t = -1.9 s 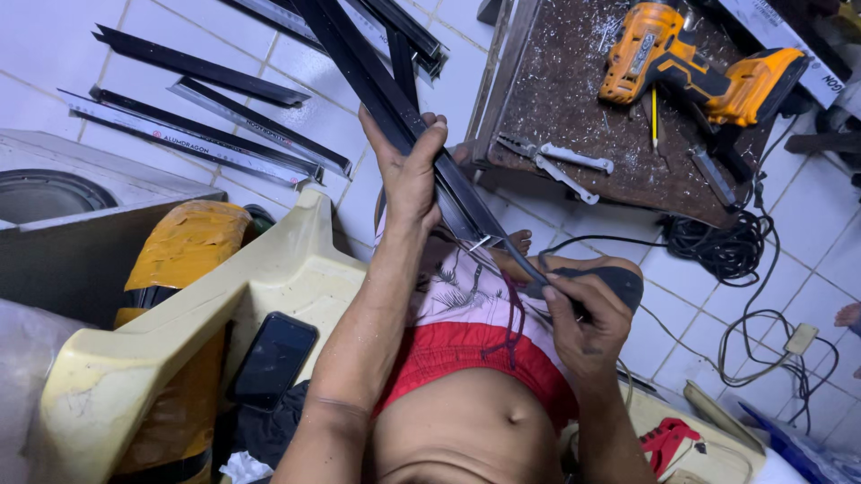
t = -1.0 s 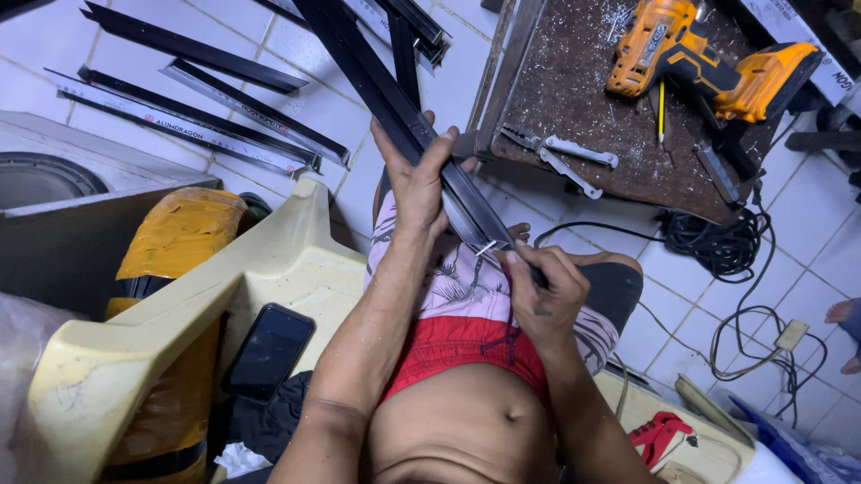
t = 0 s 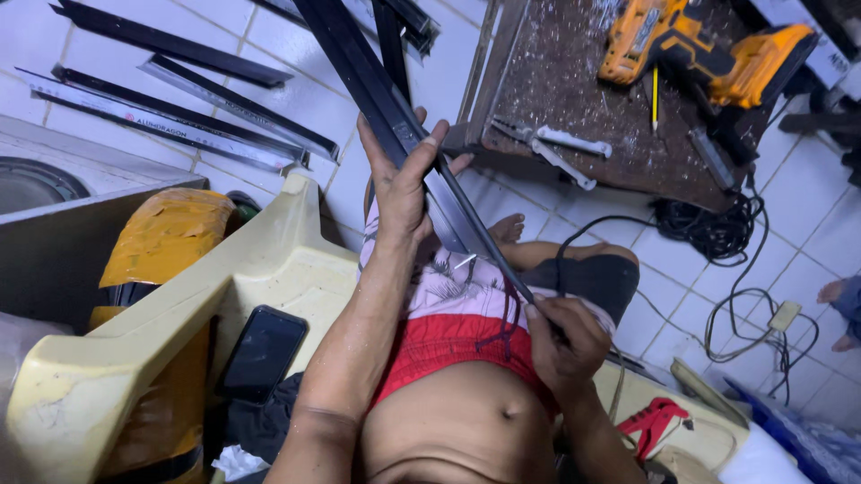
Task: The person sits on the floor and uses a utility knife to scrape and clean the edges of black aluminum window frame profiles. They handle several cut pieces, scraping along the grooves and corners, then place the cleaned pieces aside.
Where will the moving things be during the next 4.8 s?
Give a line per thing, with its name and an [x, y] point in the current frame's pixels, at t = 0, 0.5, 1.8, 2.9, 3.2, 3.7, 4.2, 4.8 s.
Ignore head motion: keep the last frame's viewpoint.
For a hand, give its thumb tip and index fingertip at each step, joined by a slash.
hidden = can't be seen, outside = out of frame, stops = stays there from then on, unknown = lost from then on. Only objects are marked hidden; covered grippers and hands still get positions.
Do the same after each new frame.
L-shaped black aluminum frame: [366, 78] [373, 83] [378, 46] [401, 66] [401, 64] [396, 78] [413, 85] [496, 97]
black rubber gasket strip: [514, 280] [509, 281] [526, 274] [558, 271] [559, 278] [558, 281] [540, 281] [496, 347]
left hand: [429, 147]/[365, 108] [436, 154]/[369, 117] [467, 160]/[397, 112] [487, 150]/[409, 108] [487, 153]/[410, 111] [481, 160]/[404, 122] [485, 176]/[411, 127] [486, 184]/[478, 129]
right hand: [530, 306]/[538, 299] [515, 305]/[531, 285] [539, 299]/[555, 283] [581, 301]/[588, 293] [579, 308]/[589, 302] [570, 297]/[576, 292] [544, 303]/[562, 284] [526, 443]/[512, 411]

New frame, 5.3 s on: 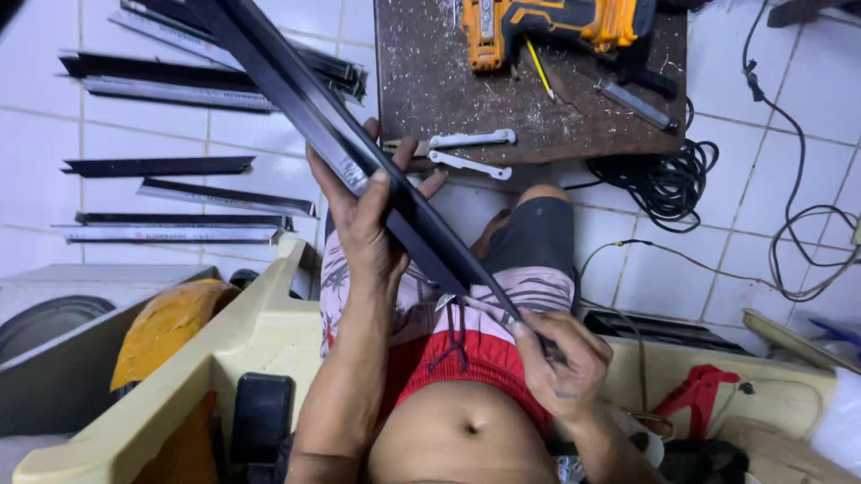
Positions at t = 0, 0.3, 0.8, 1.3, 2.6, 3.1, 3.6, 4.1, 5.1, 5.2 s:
L-shaped black aluminum frame: [289, 91] [314, 91] [311, 111] [305, 111] [325, 106] [324, 105] [324, 109] [316, 112] [294, 74] [291, 77]
black rubber gasket strip: [498, 293] [508, 281] [497, 263] [494, 267] [506, 280] [509, 277] [504, 274] [505, 273] [511, 285] [511, 282]
left hand: [384, 176]/[311, 133] [400, 167]/[320, 131] [404, 151]/[311, 134] [394, 149]/[310, 137] [401, 157]/[330, 131] [412, 159]/[332, 139] [400, 159]/[321, 138] [397, 161]/[320, 144] [418, 184]/[342, 149] [414, 183]/[340, 146]
right hand: [522, 323]/[528, 309] [527, 304]/[533, 294] [503, 272]/[506, 265] [522, 289]/[523, 279] [516, 296]/[523, 284] [512, 286]/[517, 272] [524, 299]/[529, 286] [518, 292]/[524, 287] [528, 307]/[537, 299] [532, 305]/[538, 296]

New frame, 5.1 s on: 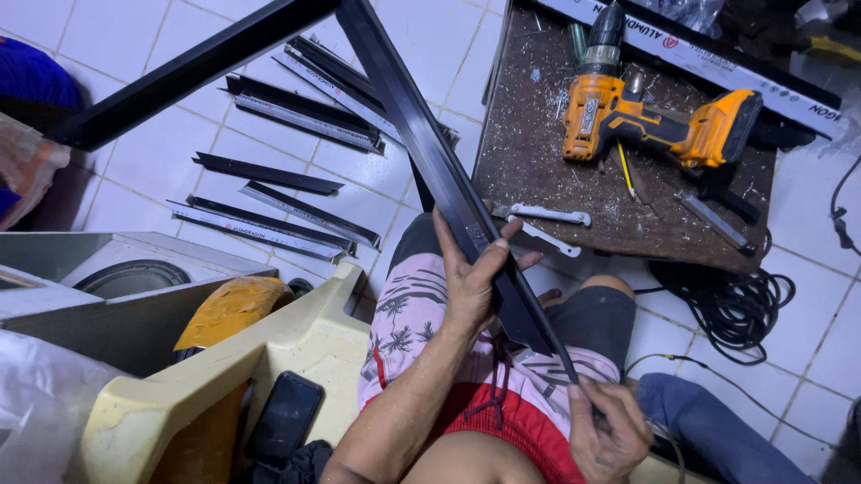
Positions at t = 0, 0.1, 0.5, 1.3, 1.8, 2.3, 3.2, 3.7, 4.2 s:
L-shaped black aluminum frame: [420, 134] [417, 137] [427, 174] [429, 128] [423, 122] [444, 165] [367, 102] [352, 109] [344, 85]
black rubber gasket strip: [562, 358] [563, 355] [557, 349] [566, 347] [569, 348] [570, 356] [482, 228] [484, 210] [485, 216]
silver multitool pliers: [535, 223] [535, 223] [535, 223] [535, 223] [535, 223] [535, 223] [535, 223] [534, 182] [583, 218]
left hand: [500, 244]/[438, 200] [497, 243]/[437, 197] [485, 236]/[426, 198] [509, 245]/[450, 192] [515, 254]/[451, 201] [505, 245]/[451, 203] [415, 147]/[375, 128] [405, 142]/[366, 131] [417, 153]/[378, 140]
right hand: [576, 384]/[586, 378] [580, 382]/[589, 375] [573, 371]/[582, 368] [576, 369]/[588, 365] [573, 361]/[582, 355] [571, 374]/[586, 349] [482, 237]/[491, 222] [517, 214]/[527, 187] [596, 224]/[607, 203]

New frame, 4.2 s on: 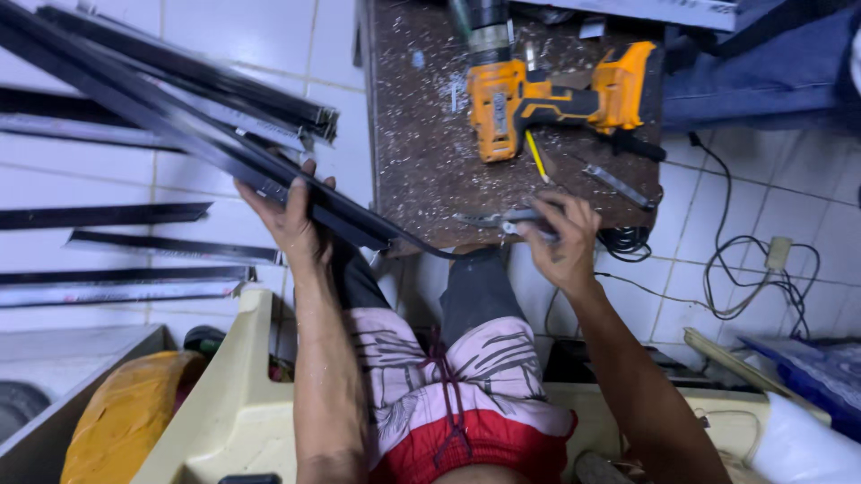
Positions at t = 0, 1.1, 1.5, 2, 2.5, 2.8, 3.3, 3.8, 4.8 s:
L-shaped black aluminum frame: [148, 110] [250, 149] [246, 158] [242, 156] [244, 155] [243, 153] [252, 151] [228, 165] [183, 138]
black rubber gasket strip: [406, 238] [395, 247] [392, 239] [390, 240] [391, 241] [389, 238] [382, 230] [362, 231] [395, 231]
gray utility knife: [619, 187] [437, 234] [430, 225] [422, 231] [424, 230] [422, 231] [427, 231] [435, 235] [468, 160]
silver multitool pliers: [514, 222] hidden hidden hidden hidden hidden hidden hidden [526, 195]
left hand: [299, 185]/[235, 172] [292, 167]/[225, 152] [286, 168]/[218, 156] [284, 169]/[216, 159] [287, 167]/[219, 160] [288, 167]/[220, 159] [292, 163]/[224, 154] [264, 169]/[197, 163] [290, 158]/[243, 153]
right hand: [528, 226]/[536, 201] [454, 243]/[420, 225] [446, 238]/[409, 221] [437, 242]/[399, 227] [454, 239]/[403, 227] [454, 239]/[402, 227] [456, 243]/[405, 228] [439, 242]/[410, 227] [418, 257]/[420, 241]

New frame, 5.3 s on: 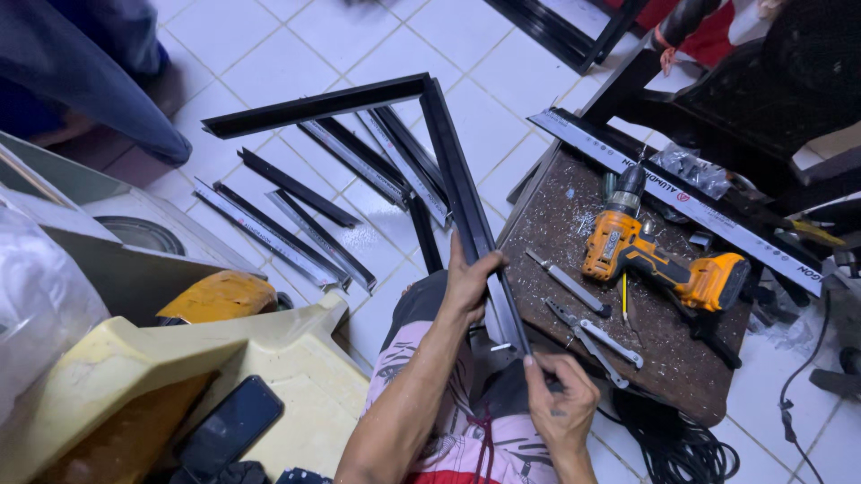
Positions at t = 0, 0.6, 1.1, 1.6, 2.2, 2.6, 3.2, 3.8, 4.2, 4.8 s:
L-shaped black aluminum frame: [457, 181] [508, 227] [486, 202] [505, 202] [526, 197] [555, 186] [559, 166] [566, 189] [561, 186] [602, 212]
short black aluminum profile: [425, 235] [425, 235] [425, 235] [425, 235] [425, 235] [425, 235] [425, 235] [428, 246] [394, 193] [401, 228]
left hand: [500, 254]/[465, 220] [540, 362]/[511, 311] [526, 350]/[484, 282] [415, 248]/[402, 228] [318, 151]/[313, 106] [427, 244]/[419, 228] [420, 250]/[403, 249] [441, 256]/[423, 254] [387, 188]/[381, 194] [360, 212]/[374, 213]
right hand: [532, 358]/[537, 356] [505, 425]/[550, 350] [505, 400]/[531, 331] [534, 397]/[554, 328] [570, 416]/[587, 351] [542, 401]/[581, 336] [526, 353]/[570, 301] [532, 345]/[572, 300] [535, 354]/[576, 309] [547, 419]/[594, 373]

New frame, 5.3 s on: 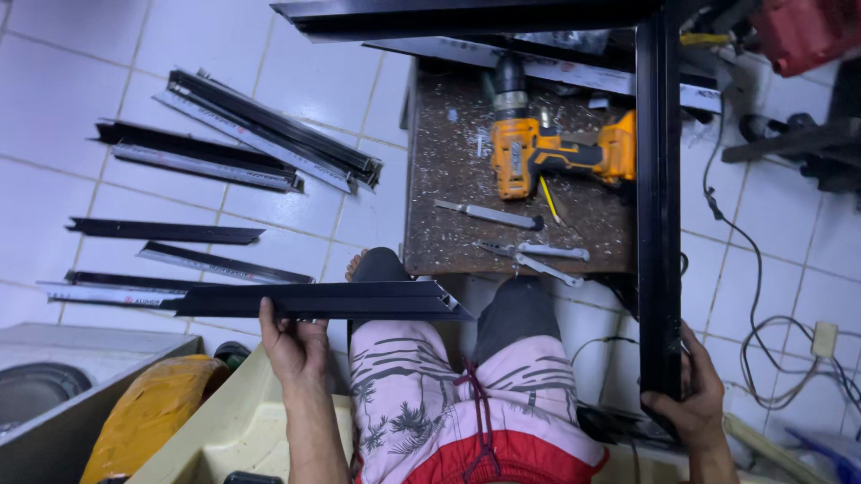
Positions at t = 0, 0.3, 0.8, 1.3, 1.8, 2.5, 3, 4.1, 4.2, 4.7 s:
L-shaped black aluminum frame: [658, 168] [691, 194] [672, 177] [647, 182] [643, 233] stops
short black aluminum profile: [316, 300] [348, 300] [362, 305] [353, 311] [264, 284] [218, 266] [199, 262] [92, 408] [108, 392] [164, 379]
second black rubber gasket strip: hidden hidden hidden hidden [403, 288] [433, 320] [418, 318] [421, 359] [421, 360] [412, 416]
left hand: [264, 304]/[283, 291] [274, 297]/[291, 293] [282, 301]/[298, 290] [266, 315]/[280, 314] [202, 345]/[226, 334] [174, 349]/[186, 335] [215, 314]/[176, 316] [122, 366]/[105, 343] [98, 357]/[102, 329] [111, 309]/[152, 292]
right hand: [642, 398]/[677, 328] [649, 414]/[687, 348] [636, 336]/[673, 286] [613, 294]/[656, 260] [425, 311]/[420, 298] [433, 323]/[422, 310] [429, 323]/[426, 314] [426, 369]/[427, 357] [428, 372]/[426, 355] [440, 409]/[426, 394]

